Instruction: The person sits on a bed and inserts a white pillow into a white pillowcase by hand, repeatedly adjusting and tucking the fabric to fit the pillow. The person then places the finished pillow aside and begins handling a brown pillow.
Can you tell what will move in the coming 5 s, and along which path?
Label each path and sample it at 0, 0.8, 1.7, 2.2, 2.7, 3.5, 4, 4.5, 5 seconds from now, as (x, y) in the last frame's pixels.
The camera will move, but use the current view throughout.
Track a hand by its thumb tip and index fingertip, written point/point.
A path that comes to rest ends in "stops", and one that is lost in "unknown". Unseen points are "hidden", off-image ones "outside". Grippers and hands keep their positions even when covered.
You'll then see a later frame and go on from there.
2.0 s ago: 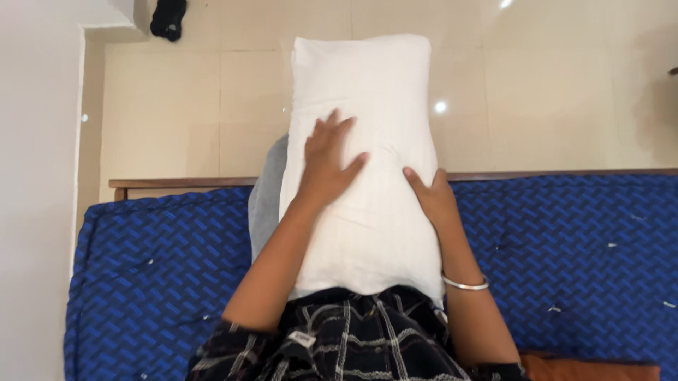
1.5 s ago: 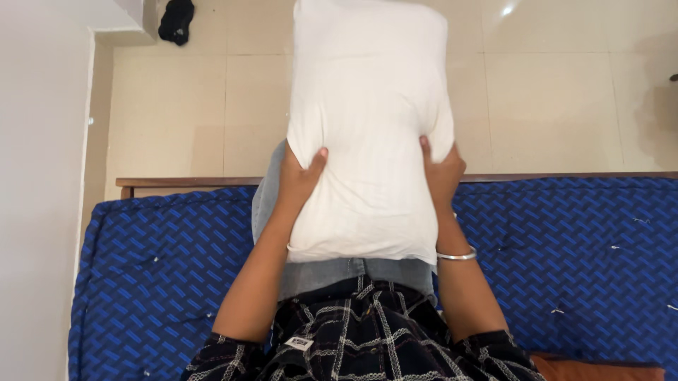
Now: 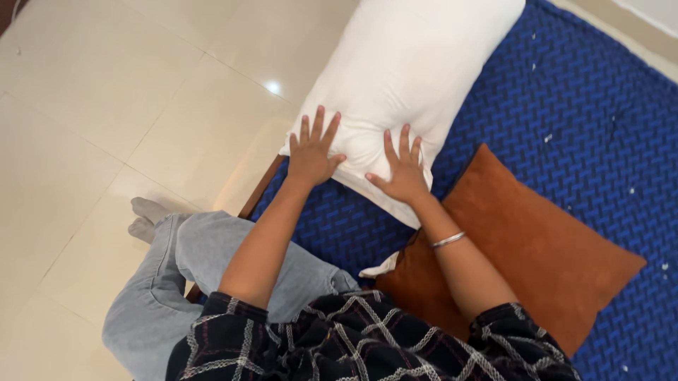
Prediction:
white pillow in pillowcase: (408, 79) (388, 83) stops
brown pillow: (514, 259) (489, 263) (157, 170) (174, 261) stops
crumpled white pillowcase: (381, 267) hidden outside (83, 307) (100, 305) outside (68, 204) (58, 208) (64, 210)
left hand: (345, 161)/(338, 115) (423, 245)/(392, 214) (103, 282)/(87, 289) (209, 316)/(187, 318) (100, 329)/(83, 320) outside outside/(4, 219) (4, 245)/outside (29, 224)/(31, 220)
right hand: (368, 181)/(385, 134) (514, 281)/(514, 278) (282, 92)/(256, 87) (219, 205)/(220, 155) (164, 290)/(144, 259) outside (92, 165)/(75, 149) (93, 140)/(67, 146) (82, 240)/(60, 226)

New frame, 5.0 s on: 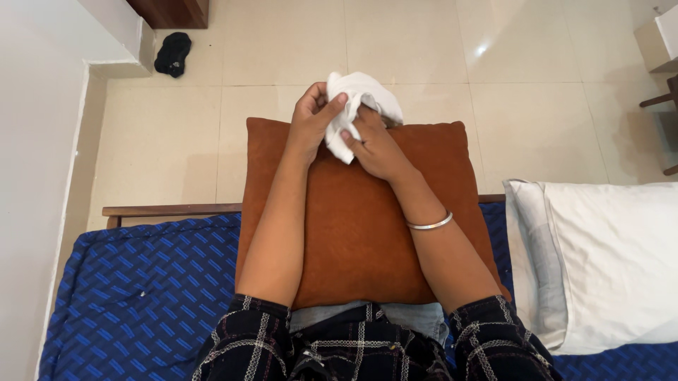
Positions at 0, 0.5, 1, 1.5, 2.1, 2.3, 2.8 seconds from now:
crumpled white pillowcase: (355, 106) (351, 133) (380, 115) (381, 121) (369, 119) (353, 123) (367, 115)
left hand: (345, 97)/(342, 94) (346, 115)/(330, 117) (332, 120)/(336, 95) (300, 93)/(301, 90) (277, 93)/(278, 90) (305, 97)/(304, 97) (351, 120)/(339, 103)
right hand: (343, 135)/(340, 112) (373, 121)/(371, 105) (422, 103)/(409, 91) (441, 101)/(430, 82) (433, 105)/(454, 92) (384, 138)/(389, 107) (400, 105)/(403, 109)

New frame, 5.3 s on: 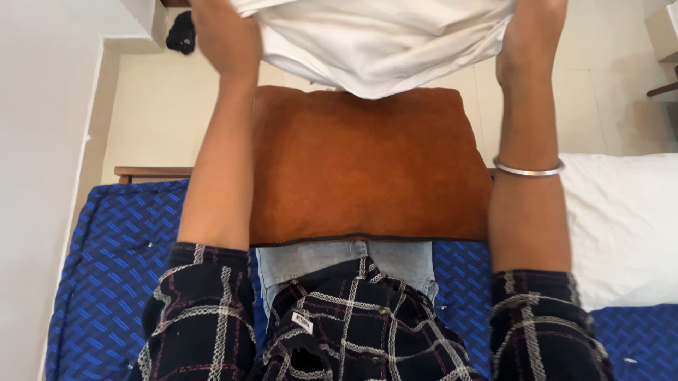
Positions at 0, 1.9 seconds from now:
crumpled white pillowcase: (376, 40) (272, 28)
left hand: (238, 8)/outside (300, 128)/(318, 143)

